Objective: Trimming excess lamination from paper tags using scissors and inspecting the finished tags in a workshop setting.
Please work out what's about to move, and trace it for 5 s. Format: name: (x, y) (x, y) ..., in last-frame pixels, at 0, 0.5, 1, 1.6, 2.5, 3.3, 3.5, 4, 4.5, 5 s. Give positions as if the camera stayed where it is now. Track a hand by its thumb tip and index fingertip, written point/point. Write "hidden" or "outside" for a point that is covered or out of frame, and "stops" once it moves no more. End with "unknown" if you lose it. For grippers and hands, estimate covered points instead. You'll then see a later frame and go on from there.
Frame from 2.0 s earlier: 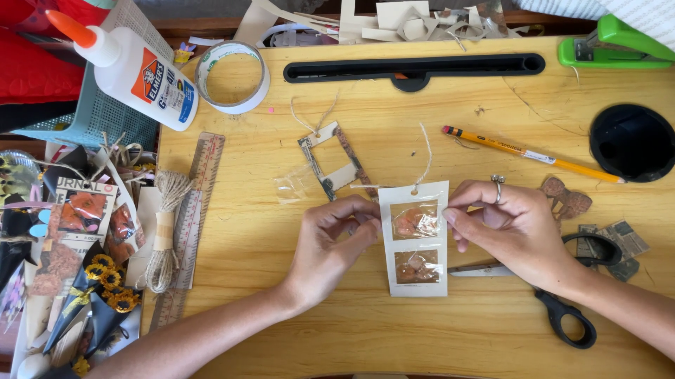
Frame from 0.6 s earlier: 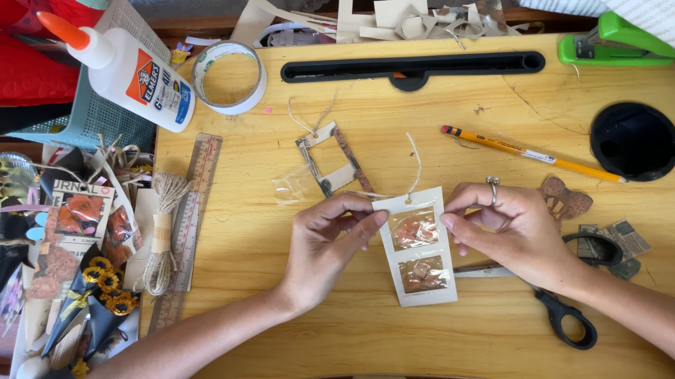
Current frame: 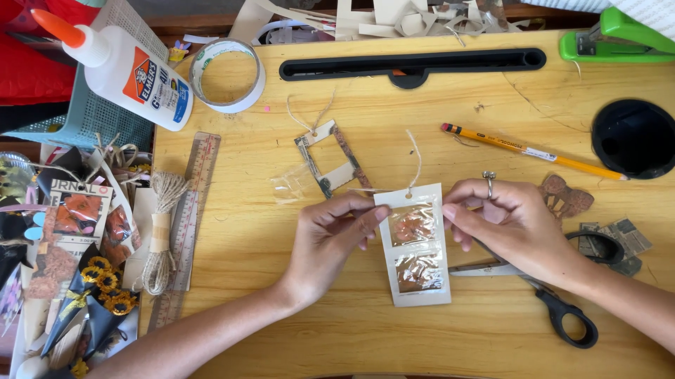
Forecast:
paper tag with two laminated flower windows: (415, 246) (416, 246) (419, 268) (421, 278) (424, 272) (426, 276) (422, 278) (426, 260) (420, 273) (429, 287)
black-handled scissors: (527, 272) (527, 272) (527, 272) (527, 272) (527, 272) (527, 272) (509, 266) (555, 243) (562, 240) (562, 240)
left hand: (383, 215)/(386, 222) (403, 239)/(407, 239) (416, 260)/(416, 264) (426, 275)/(387, 278) (411, 295)/(418, 267) (423, 289)/(415, 279) (412, 275)/(411, 260) (379, 297)/(384, 273) (354, 304)/(359, 275) (277, 167)/(278, 169)
right hand: (446, 217)/(441, 220) (454, 212)/(449, 209) (446, 223)/(446, 232) (452, 213)/(433, 197) (447, 214)/(413, 227) (489, 205)/(451, 196) (493, 262)/(468, 236) (546, 262)/(526, 232) (451, 296)/(436, 247) (460, 306)/(436, 255)

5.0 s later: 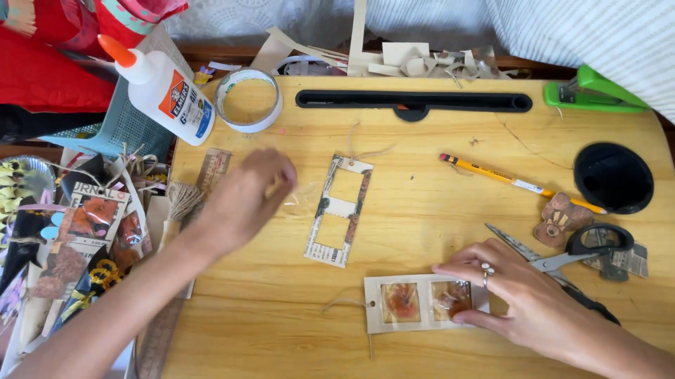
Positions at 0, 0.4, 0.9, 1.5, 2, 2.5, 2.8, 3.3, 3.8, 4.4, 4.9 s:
paper tag with two laminated flower windows: (426, 302) (424, 301) (422, 306) (421, 308) (436, 320) (438, 269) (428, 261) (428, 261) (433, 257) (432, 266) (417, 282)
clear plastic film scrap: (299, 200) (302, 193) (279, 44) hidden hidden hidden hidden hidden hidden hidden hidden
left hand: (290, 182)/(292, 184) (307, 205)/(305, 189) (279, 57)/(272, 41) (302, 77)/(291, 54) (335, 77)/(323, 89) (357, 216)/(356, 212) (357, 273)/(355, 262) (352, 278)/(352, 275) (350, 281)/(350, 280) (385, 304)/(397, 260) (367, 297)/(394, 265)
right hand: (455, 322)/(434, 271) (453, 325)/(432, 277) (449, 329)/(431, 281) (448, 328)/(430, 282) (468, 306)/(449, 273) (465, 327)/(464, 313) (455, 321)/(448, 300) (478, 286)/(469, 236) (448, 340)/(440, 318) (472, 289)/(450, 267) (470, 298)/(439, 272)

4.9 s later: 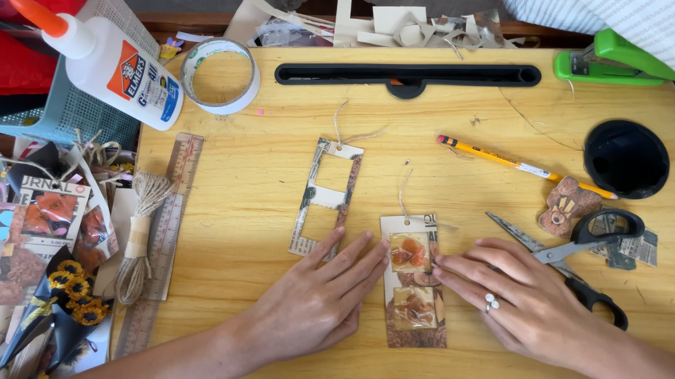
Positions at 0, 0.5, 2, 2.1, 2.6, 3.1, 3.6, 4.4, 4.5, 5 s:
paper tag with two laminated flower windows: (412, 281) (412, 281) (410, 278) (409, 278) (410, 278) (409, 278) (410, 277) (410, 275) (408, 273) (404, 270)
left hand: (358, 297)/(387, 263) (369, 292)/(387, 261) (356, 300)/(383, 258) (356, 301)/(383, 258) (356, 301)/(384, 258) (354, 302)/(383, 258) (356, 301)/(384, 259) (360, 288)/(383, 257) (369, 286)/(384, 254) (388, 322)/(386, 247)
right hand: (470, 297)/(436, 268) (468, 289)/(429, 256) (424, 240)/(437, 242) (423, 236)/(444, 245) (417, 237)/(439, 248) (412, 240)/(443, 247) (444, 231)/(476, 254) (443, 271)/(414, 250) (438, 287)/(407, 260) (417, 332)/(391, 279)

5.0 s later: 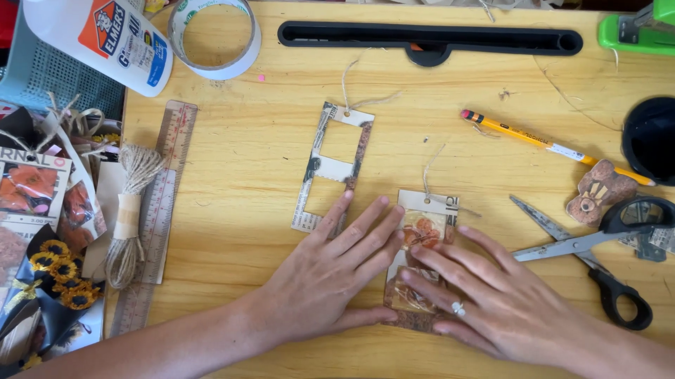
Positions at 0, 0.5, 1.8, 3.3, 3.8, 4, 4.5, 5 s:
left hand: (403, 317)/(403, 236) (399, 315)/(400, 233) (408, 310)/(405, 281) (405, 309)/(396, 287) (404, 316)/(401, 279) (407, 315)/(392, 291) (406, 316)/(397, 289) (407, 316)/(391, 291)
right hand: (430, 325)/(406, 271) (413, 343)/(399, 290) (442, 317)/(421, 277) (456, 330)/(420, 297) (443, 348)/(412, 298) (440, 350)/(408, 305) (453, 350)/(418, 294) (456, 348)/(420, 310)

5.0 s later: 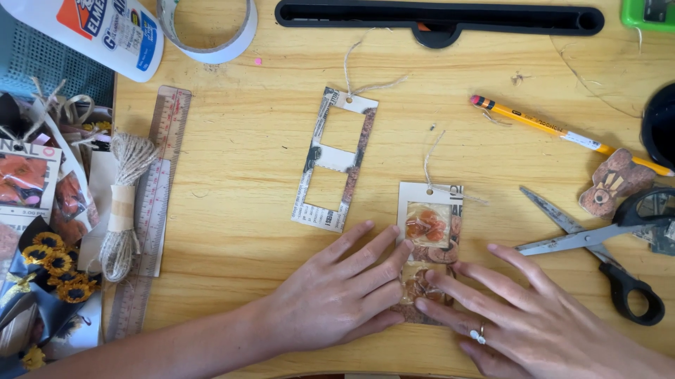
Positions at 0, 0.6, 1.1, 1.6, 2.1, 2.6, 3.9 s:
paper tag with two laminated flower windows: (427, 255) (428, 254) (428, 260) (431, 259) (406, 257) (419, 267) (419, 311)
left hand: (411, 312)/(394, 286) (397, 325)/(404, 284) (389, 332)/(392, 303) (393, 349)/(403, 311) (392, 256)/(384, 232) (431, 212)/(423, 186) (457, 247)/(451, 263)
right hand: (460, 343)/(424, 305) (468, 361)/(446, 308) (482, 353)/(457, 309) (460, 239)/(450, 184) (463, 209)/(468, 191) (481, 201)/(486, 188) (492, 215)/(491, 209)

